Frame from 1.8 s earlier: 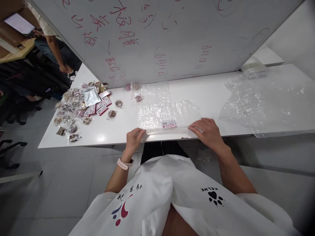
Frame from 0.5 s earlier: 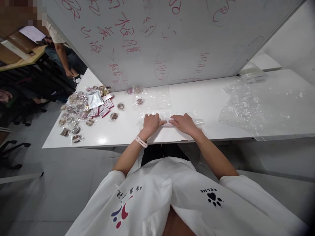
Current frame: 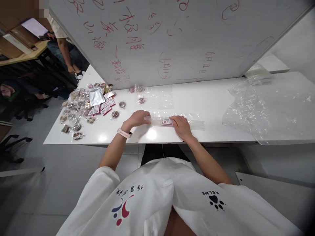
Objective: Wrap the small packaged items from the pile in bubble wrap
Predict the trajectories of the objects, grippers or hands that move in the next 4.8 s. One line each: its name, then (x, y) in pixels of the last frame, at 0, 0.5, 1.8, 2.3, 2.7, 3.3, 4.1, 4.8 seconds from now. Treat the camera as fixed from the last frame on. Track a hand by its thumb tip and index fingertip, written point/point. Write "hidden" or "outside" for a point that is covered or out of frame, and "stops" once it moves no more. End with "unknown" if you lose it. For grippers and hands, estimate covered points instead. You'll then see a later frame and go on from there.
clear plastic wrapping sheet: (171, 121) (170, 120) (182, 122) (170, 120) (170, 121) (169, 120) (169, 121) (171, 127)
red and white packet: (167, 121) (167, 122) hidden hidden hidden hidden (169, 120) (174, 126)
left hand: (154, 122)/(150, 120) (141, 122)/(137, 118) (180, 128)/(177, 115) (176, 128)/(172, 115) (168, 127)/(171, 120) (163, 126)/(168, 121) unknown
right hand: (174, 120)/(169, 119) (173, 120)/(169, 119) (196, 135)/(194, 130) (174, 129)/(172, 117) (176, 129)/(177, 115) (176, 128)/(170, 121) (173, 121)/(177, 125) (176, 129)/(176, 127)

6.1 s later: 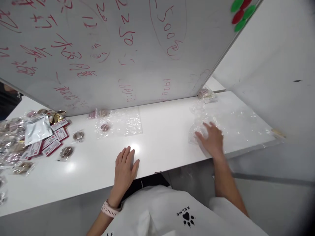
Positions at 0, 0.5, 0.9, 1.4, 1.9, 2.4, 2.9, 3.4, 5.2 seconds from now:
crumpled clear plastic sheet: (207, 130) (167, 140) (120, 165) (124, 163) (114, 172) (131, 166) (162, 145) (158, 144) (149, 132)
left hand: (137, 161)/(135, 151) (132, 169)/(128, 152) (95, 177)/(112, 162) (117, 170)/(132, 165) (99, 173)/(119, 162) (43, 177)/(29, 167) (80, 146)/(80, 135) (96, 130)/(98, 123) (145, 150)/(151, 141)
right hand: (200, 129)/(204, 123) (147, 165)/(141, 160) (145, 158)/(150, 144) (134, 185)/(133, 180) (131, 173)/(136, 155) (181, 162)/(174, 154) (194, 155)/(191, 147) (189, 155)/(188, 147) unknown

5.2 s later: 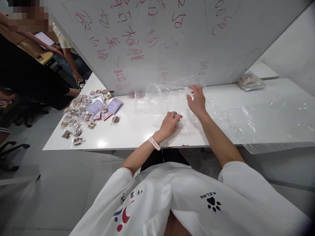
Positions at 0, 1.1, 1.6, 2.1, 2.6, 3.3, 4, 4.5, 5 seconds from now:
crumpled clear plastic sheet: (180, 111) (173, 117) (172, 116) (172, 116) (170, 117) (170, 126) (163, 124) (162, 125) (151, 126)
round reddish wrapped snack: hidden (173, 139) (176, 135) (175, 133) (174, 131) (168, 135) hidden hidden hidden
left hand: (176, 125)/(182, 118) (172, 135)/(172, 138) (172, 141)/(177, 131) (173, 136)/(174, 133) (174, 127)/(168, 130) (170, 139)/(167, 132) (171, 130)/(173, 122) (173, 130)/(171, 122) (170, 134)/(171, 128)

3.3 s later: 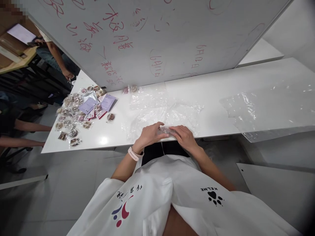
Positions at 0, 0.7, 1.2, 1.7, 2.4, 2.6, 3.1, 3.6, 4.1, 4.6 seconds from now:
crumpled clear plastic sheet: (166, 121) (159, 119) (158, 120) (147, 122) (153, 126) (170, 121) (178, 123) (169, 124) (169, 128) (171, 120)
round reddish wrapped snack: (165, 130) hidden hidden hidden hidden hidden hidden hidden hidden (169, 124)
left hand: (167, 134)/(164, 127) (167, 125)/(169, 116) (170, 125)/(167, 116) (167, 128)/(168, 123) (155, 124)/(156, 119) (171, 124)/(173, 120) (168, 124)/(171, 126) (168, 137)/(169, 126) (167, 123)/(163, 125) (168, 120)/(167, 116)
right hand: (172, 133)/(169, 129) (170, 117)/(174, 123) (184, 132)/(183, 130) (164, 126)/(158, 122) (165, 134)/(161, 127) (168, 133)/(165, 132) (171, 136)/(170, 131) (166, 140)/(163, 131) (171, 125)/(172, 126) unknown

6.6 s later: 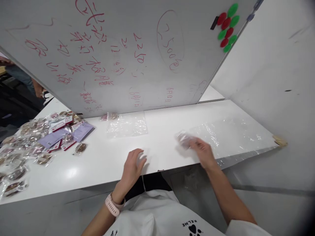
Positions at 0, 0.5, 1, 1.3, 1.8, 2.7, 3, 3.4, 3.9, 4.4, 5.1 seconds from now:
crumpled clear plastic sheet: (185, 140) (196, 118) (204, 102) stops
small clear plastic bag: (127, 124) (127, 124) (127, 124) (136, 137) (141, 149) stops
purple foil pouches: (70, 134) (70, 134) (70, 134) (70, 134) (70, 134) (59, 128) (53, 141) (64, 131) (138, 148) (137, 150) (133, 150)
round dark brown wrapped snack: (81, 148) (81, 148) (81, 148) (81, 148) (87, 148) (98, 145) stops
left hand: (144, 160)/(144, 153) (132, 165)/(135, 156) (136, 143)/(131, 132) (148, 149)/(141, 138) (90, 151)/(88, 145) (56, 128)/(59, 131) (55, 135)/(47, 140) (59, 130)/(52, 137) (138, 144)/(138, 140) (136, 145)/(138, 140) (129, 147)/(130, 138)

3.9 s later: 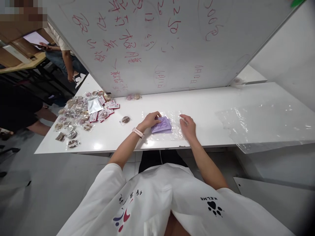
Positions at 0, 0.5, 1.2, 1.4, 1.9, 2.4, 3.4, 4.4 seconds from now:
large clear plastic bag: (263, 125) (263, 125) (263, 125) (270, 121) (275, 76) (169, 128) (172, 126) (172, 126)
purple foil pouches: (161, 125) (161, 127) (160, 123) (164, 133) (136, 104) (127, 110) (169, 129) (170, 124)
left hand: (161, 122)/(161, 119) (159, 122)/(161, 118) (156, 121)/(156, 114) (162, 129)/(162, 123) (131, 105)/(129, 100) (121, 112)/(120, 106) (167, 136)/(173, 128) (169, 144)/(173, 132)
right hand: (182, 120)/(180, 116) (182, 122)/(183, 115) (226, 124)/(233, 121) (238, 122)/(235, 123) (283, 65)/(267, 72) (194, 116)/(195, 120) (198, 137)/(203, 130) (200, 133)/(198, 126)

